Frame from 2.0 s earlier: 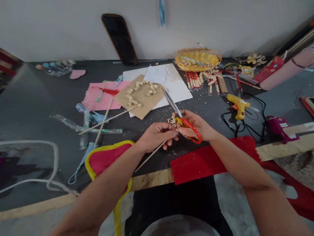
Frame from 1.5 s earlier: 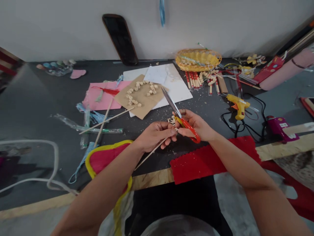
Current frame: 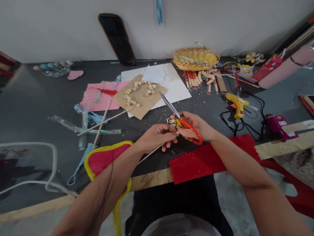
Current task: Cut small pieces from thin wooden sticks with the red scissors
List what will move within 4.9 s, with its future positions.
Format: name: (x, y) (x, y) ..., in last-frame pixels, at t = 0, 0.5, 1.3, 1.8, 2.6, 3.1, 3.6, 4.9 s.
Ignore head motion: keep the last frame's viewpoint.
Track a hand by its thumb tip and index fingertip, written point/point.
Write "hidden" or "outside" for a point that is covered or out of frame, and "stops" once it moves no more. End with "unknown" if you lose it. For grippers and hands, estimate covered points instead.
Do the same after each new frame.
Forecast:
red and yellow handled scissors: (181, 119) (181, 119) (181, 119) (178, 120) (175, 124) (180, 119) stops
thin wooden stick: (156, 149) (158, 148) (160, 142) (147, 138) (150, 135) (153, 129) (154, 129) (156, 129)
left hand: (180, 136)/(177, 137) (179, 135)/(176, 136) (175, 135)/(174, 139) (160, 116)/(156, 121) (162, 120)/(162, 123) (162, 118)/(162, 122) (164, 120)/(163, 126) (167, 121)/(163, 124)
right hand: (178, 133)/(172, 119) (178, 132)/(173, 120) (179, 132)/(173, 119) (176, 135)/(174, 115) (172, 145)/(169, 121) (173, 134)/(174, 116) (173, 136)/(173, 115) (175, 132)/(176, 116)

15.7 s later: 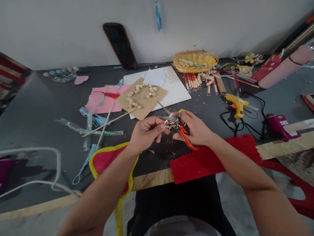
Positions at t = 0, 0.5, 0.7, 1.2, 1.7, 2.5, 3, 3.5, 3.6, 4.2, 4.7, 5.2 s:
red and yellow handled scissors: (180, 123) (179, 123) (180, 123) (179, 123) (179, 124) (180, 126) (179, 123) (193, 102) (192, 104) (195, 106) stops
thin wooden stick: (157, 132) (156, 132) (157, 132) (156, 134) (156, 133) (157, 132) (153, 129) (152, 129) (155, 130) (163, 133) (161, 133) (157, 131)
left hand: (167, 126)/(165, 129) (167, 124)/(165, 129) (168, 125)/(166, 129) (167, 126)/(166, 130) (168, 125)/(166, 128) (167, 126)/(165, 128) (164, 122)/(162, 126) (162, 117)/(161, 120) (165, 120)/(165, 122) (173, 127)/(172, 132) (172, 127)/(172, 131) (169, 127)/(169, 127)
right hand: (173, 140)/(171, 117) (172, 136)/(172, 118) (173, 137)/(171, 121) (172, 141)/(171, 118) (172, 136)/(172, 118) (174, 137)/(170, 125) (174, 135)/(172, 115) (190, 114)/(197, 95) (189, 114)/(195, 100) (180, 121)/(176, 117) (176, 125)/(176, 127) (177, 123)/(177, 123)

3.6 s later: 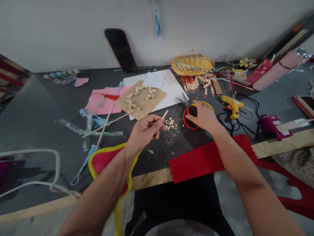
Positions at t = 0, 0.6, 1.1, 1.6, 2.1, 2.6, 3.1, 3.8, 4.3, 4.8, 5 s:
red and yellow handled scissors: (190, 106) (193, 107) (193, 107) (193, 107) (193, 107) (193, 108) (191, 97) (174, 120) stops
thin wooden stick: (154, 130) (162, 133) (160, 133) (156, 131) (147, 127) (148, 124) (146, 122) stops
left hand: (164, 120)/(164, 123) (171, 127)/(171, 132) (171, 127)/(170, 131) (168, 126)/(167, 127) (156, 121)/(158, 120) (160, 121)/(162, 122) (157, 119)/(156, 118) stops
right hand: (188, 115)/(193, 101) (179, 121)/(174, 117) (175, 125)/(175, 127) (175, 123)/(176, 124) (187, 115)/(188, 108) (190, 116)/(195, 106) (191, 109)/(196, 94) (174, 136)/(170, 112) (174, 138)/(170, 113) (173, 136)/(170, 114) (174, 131)/(171, 114)

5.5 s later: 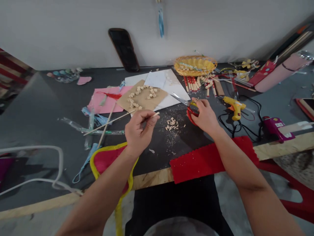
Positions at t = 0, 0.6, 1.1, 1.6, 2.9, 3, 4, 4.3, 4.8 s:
thin wooden stick: (144, 122) (149, 142) (151, 141) (150, 140) (151, 140) (151, 140) (156, 139) (157, 142) (158, 146)
left hand: (155, 118)/(154, 115) (159, 118)/(161, 108) (161, 118)/(162, 111) (161, 117)/(161, 111) (162, 117)/(163, 112) (162, 118)/(163, 112) (167, 121)/(167, 115) (171, 122)/(171, 119) (174, 125)/(174, 125)
right hand: (190, 113)/(191, 99) (181, 120)/(177, 121) (179, 123)/(178, 124) (182, 124)/(176, 127) (181, 120)/(176, 120) (179, 121)/(174, 120) (179, 118)/(177, 119) (178, 118)/(176, 117) (175, 122)/(174, 121)

